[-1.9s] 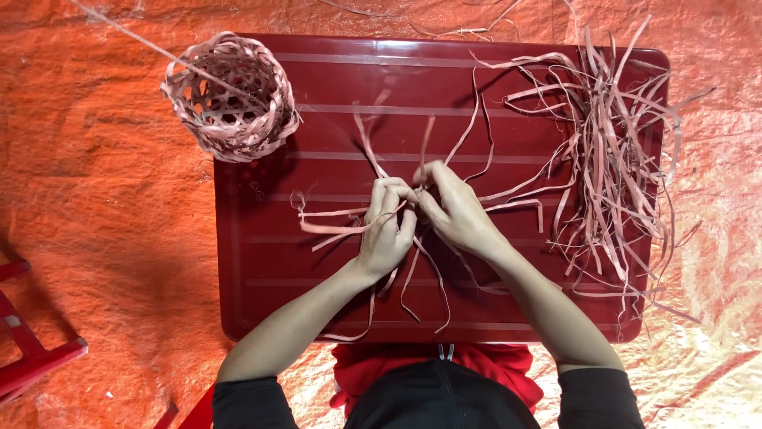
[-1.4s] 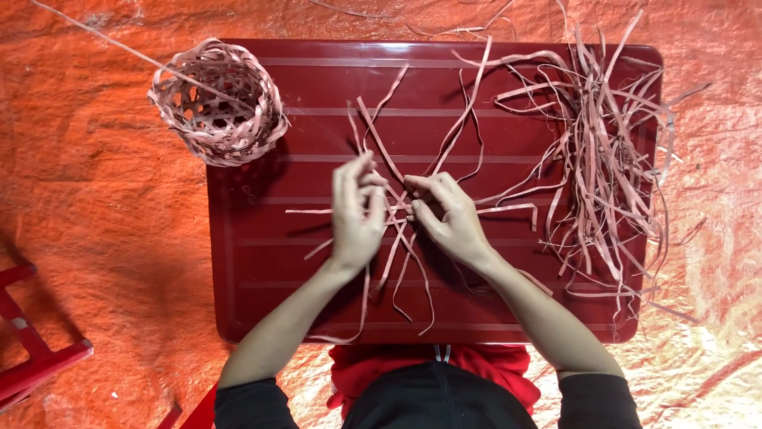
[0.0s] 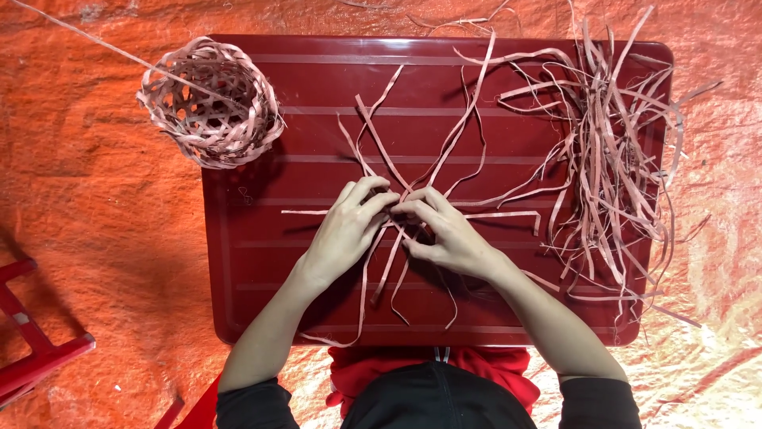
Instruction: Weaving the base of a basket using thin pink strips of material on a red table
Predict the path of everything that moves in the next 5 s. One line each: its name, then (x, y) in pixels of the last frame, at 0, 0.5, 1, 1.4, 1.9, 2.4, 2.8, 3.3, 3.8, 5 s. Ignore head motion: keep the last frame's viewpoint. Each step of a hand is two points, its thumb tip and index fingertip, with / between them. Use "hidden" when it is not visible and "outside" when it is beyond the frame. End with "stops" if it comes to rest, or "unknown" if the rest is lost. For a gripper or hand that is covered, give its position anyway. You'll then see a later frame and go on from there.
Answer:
woven base of pink strips: (395, 214) (395, 215) (396, 213) (396, 212) (400, 215) (414, 215) stops
left hand: (386, 217)/(399, 199) (386, 216)/(397, 202) (388, 214)/(397, 201) (388, 214)/(397, 200) (388, 222)/(402, 203) (406, 233)/(405, 205) (407, 231)/(405, 202) (404, 233)/(410, 201) (401, 232)/(411, 204) (393, 218)/(404, 207)
right hand: (405, 243)/(390, 210) (402, 244)/(392, 211) (409, 238)/(392, 211) (412, 234)/(395, 211) (409, 237)/(395, 212) (438, 226)/(432, 203) (427, 233)/(430, 206) (413, 246)/(426, 207) stops

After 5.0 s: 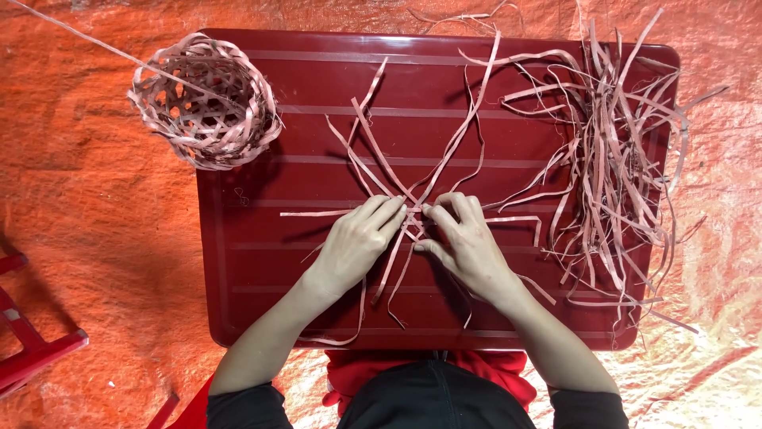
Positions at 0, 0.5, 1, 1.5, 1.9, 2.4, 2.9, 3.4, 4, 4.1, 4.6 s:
thin pink strip: hidden hidden hidden hidden hidden hidden (611, 186) (497, 254) (425, 256) (431, 258) (438, 251)
left hand: (393, 222)/(404, 210) (391, 220)/(404, 207) (381, 221)/(401, 202) (411, 236)/(407, 212) (405, 239)/(407, 214) (400, 233)/(408, 212) (387, 232)/(410, 210) (427, 254)/(435, 226) (354, 211)/(358, 194) (356, 216)/(366, 202) (365, 209)/(371, 196)
right hand: (417, 248)/(424, 213) (417, 246)/(423, 213) (420, 246)/(425, 213) (418, 246)/(424, 212) (425, 257)/(423, 213) (599, 162)/(604, 162) (619, 158)/(622, 160) (500, 247)/(489, 241) (451, 271)/(448, 278) (452, 279)/(450, 285) (458, 266)/(453, 267)

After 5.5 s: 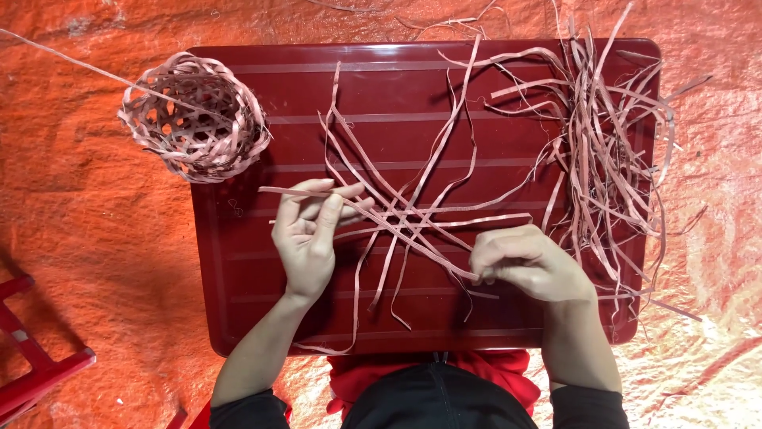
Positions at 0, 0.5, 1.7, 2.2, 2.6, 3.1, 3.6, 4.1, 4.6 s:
thin pink strip: (399, 231) (394, 201) (481, 140) (437, 145) (373, 115) (372, 125) (380, 129) (384, 167) (408, 195)
left hand: (334, 197)/(329, 183) (311, 201)/(325, 196) (402, 249)/(401, 227) (410, 245)/(396, 208) (406, 244)/(390, 216) (406, 243)/(378, 219) (403, 243)/(360, 168) (403, 244)/(393, 207) (409, 241)/(391, 188)
right hand: (475, 272)/(470, 280) (488, 209)/(483, 201) (548, 184)/(543, 179) (435, 174)/(419, 180) (392, 156)/(384, 166) (380, 158)/(371, 166) (389, 167)/(377, 174) (443, 180)/(438, 183) (456, 194)/(459, 196)

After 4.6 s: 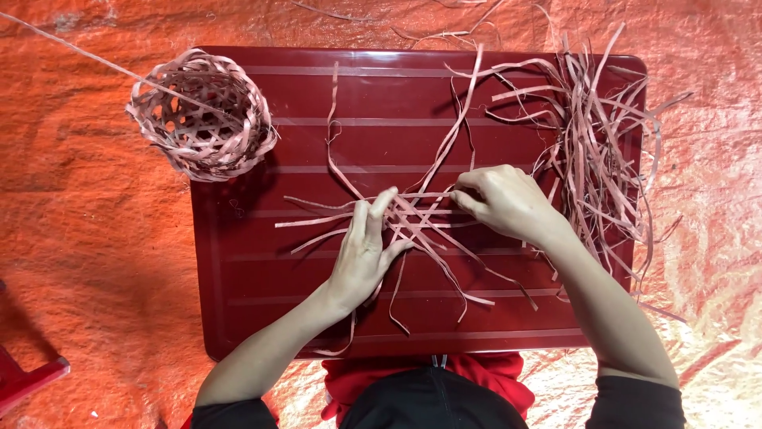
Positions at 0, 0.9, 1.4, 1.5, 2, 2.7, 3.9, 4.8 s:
left hand: (413, 241)/(398, 187) (412, 244)/(376, 175) (413, 242)/(368, 175) (414, 245)/(403, 186) (411, 241)/(418, 196) (412, 243)/(417, 194) (413, 247)/(408, 192) (395, 227)/(389, 178)
right hand: (458, 196)/(461, 197) (469, 195)/(472, 183) (475, 197)/(481, 194) (480, 183)/(487, 184) (478, 169)/(486, 175) (486, 209)/(497, 208) (473, 195)/(480, 164) (427, 225)/(420, 203)

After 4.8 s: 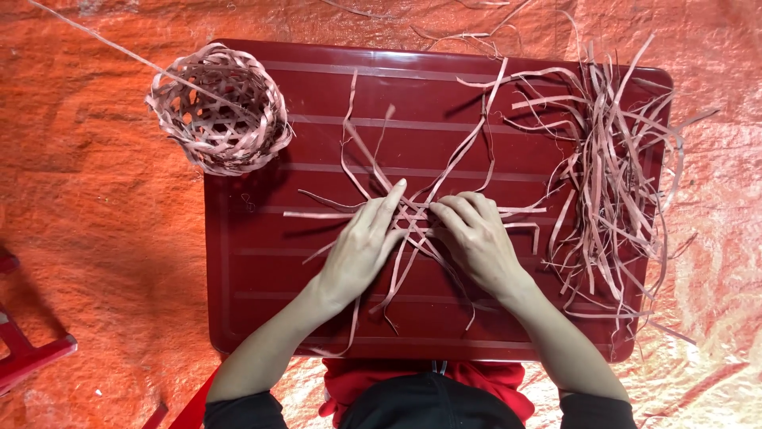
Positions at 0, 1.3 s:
left hand: (406, 231)/(404, 181) (402, 234)/(396, 206)

